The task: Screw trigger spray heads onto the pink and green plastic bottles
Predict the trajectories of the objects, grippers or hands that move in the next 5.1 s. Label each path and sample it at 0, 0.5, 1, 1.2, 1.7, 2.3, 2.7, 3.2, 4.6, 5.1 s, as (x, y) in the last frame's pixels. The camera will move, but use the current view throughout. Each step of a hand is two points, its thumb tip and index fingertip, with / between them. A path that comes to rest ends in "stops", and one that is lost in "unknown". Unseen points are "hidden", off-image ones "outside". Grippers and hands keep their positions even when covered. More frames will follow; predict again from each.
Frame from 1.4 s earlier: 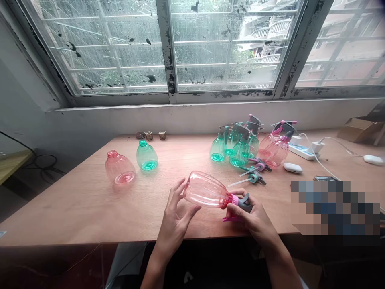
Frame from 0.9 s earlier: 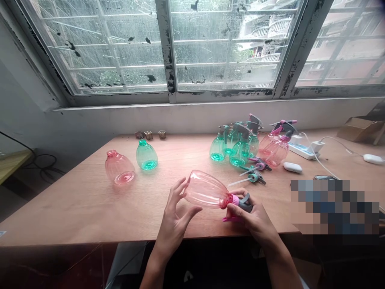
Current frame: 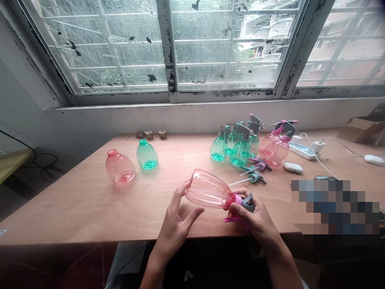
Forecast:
pink plastic bottle: (209, 189) (206, 191) (195, 199) (188, 195) (194, 200) (208, 188) (222, 156) (220, 153) stops
pink and grey trigger spray head: (245, 204) (242, 206) (233, 211) (224, 200) (229, 201) (240, 172) (231, 134) stops
green plastic bottle: (147, 155) (147, 155) (147, 155) (147, 155) (147, 155) (147, 155) (147, 155) (147, 155) (180, 179) (187, 191)
teal and grey trigger spray head: (256, 176) (256, 176) (256, 176) (256, 176) (256, 176) (256, 176) (256, 176) (256, 176) (236, 190) (244, 181)
left hand: (200, 205)/(192, 182) (194, 203)/(190, 185) (187, 193)/(181, 180) (180, 190)/(175, 180) (193, 206)/(177, 181) (197, 199)/(189, 183) (210, 210)/(202, 191) (223, 223)/(209, 196) (189, 177)/(172, 156) (189, 200)/(178, 177)
right hand: (230, 203)/(230, 197) (226, 207)/(227, 201) (219, 217)/(217, 201) (227, 203)/(223, 197) (232, 191)/(228, 201) (238, 176)/(233, 171) (226, 134)/(227, 138) (224, 136)/(232, 128) (232, 196)/(231, 183) (241, 187)/(238, 176)

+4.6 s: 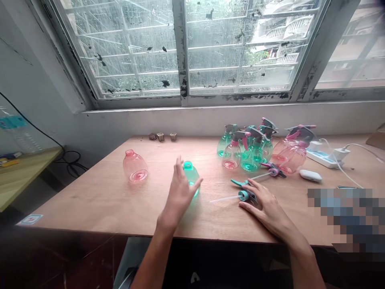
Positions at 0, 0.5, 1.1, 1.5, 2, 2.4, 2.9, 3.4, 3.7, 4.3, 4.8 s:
green plastic bottle: (191, 180) (198, 192) (203, 192) (214, 194) (207, 196) (211, 192) (212, 192) (212, 192) (216, 194) stops
teal and grey trigger spray head: (247, 194) (255, 185) (276, 179) (254, 186) (245, 213) (248, 211) (251, 211) (252, 209) stops
left hand: (199, 179)/(183, 157) (199, 200)/(189, 178) (199, 202)/(198, 179) (209, 206)/(210, 182) (198, 192)/(189, 178) (205, 197)/(198, 179) (205, 199)/(197, 180) (205, 200)/(198, 183) (210, 208)/(199, 181) (209, 205)/(199, 179) (207, 203)/(201, 181)
right hand: (242, 200)/(241, 187) (252, 191)/(249, 180) (268, 187)/(271, 174) (247, 192)/(251, 178) (234, 197)/(238, 204) (235, 203)/(238, 197) (236, 207)/(239, 199) (238, 203)/(238, 196) (240, 199)/(237, 200) (239, 202)/(237, 198) (240, 203)/(238, 200)

